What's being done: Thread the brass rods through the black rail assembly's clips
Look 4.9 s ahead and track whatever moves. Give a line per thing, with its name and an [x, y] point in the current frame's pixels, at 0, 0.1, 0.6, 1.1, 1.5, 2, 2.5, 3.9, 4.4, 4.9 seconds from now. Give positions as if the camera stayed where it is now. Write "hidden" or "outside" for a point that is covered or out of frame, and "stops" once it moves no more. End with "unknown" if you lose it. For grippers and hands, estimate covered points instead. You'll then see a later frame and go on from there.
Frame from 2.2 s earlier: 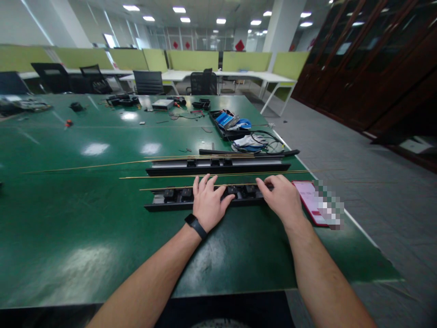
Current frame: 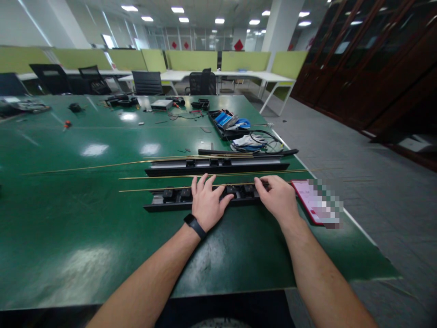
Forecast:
long thin brass rod: [240, 185] [241, 185] [236, 185] [229, 185] [221, 186] [213, 187] [205, 186] [181, 188] [172, 188] [172, 188]

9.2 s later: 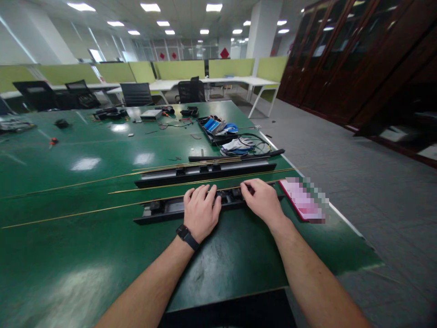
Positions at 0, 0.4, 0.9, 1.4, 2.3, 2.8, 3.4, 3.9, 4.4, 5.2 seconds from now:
long thin brass rod: [154, 200] [154, 200] [153, 201] [153, 200] [146, 202] stops

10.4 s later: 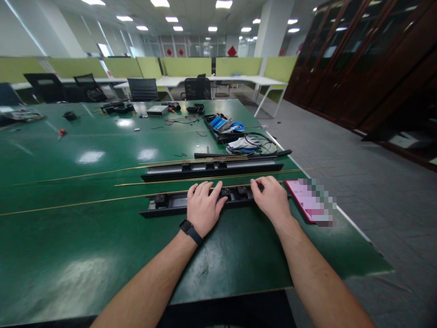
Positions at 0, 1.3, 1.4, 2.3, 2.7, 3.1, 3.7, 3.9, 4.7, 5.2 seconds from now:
long thin brass rod: [156, 194] [157, 195] [157, 194] [163, 193] [163, 193] [165, 193] [169, 192] [169, 192] [172, 192] [175, 192]

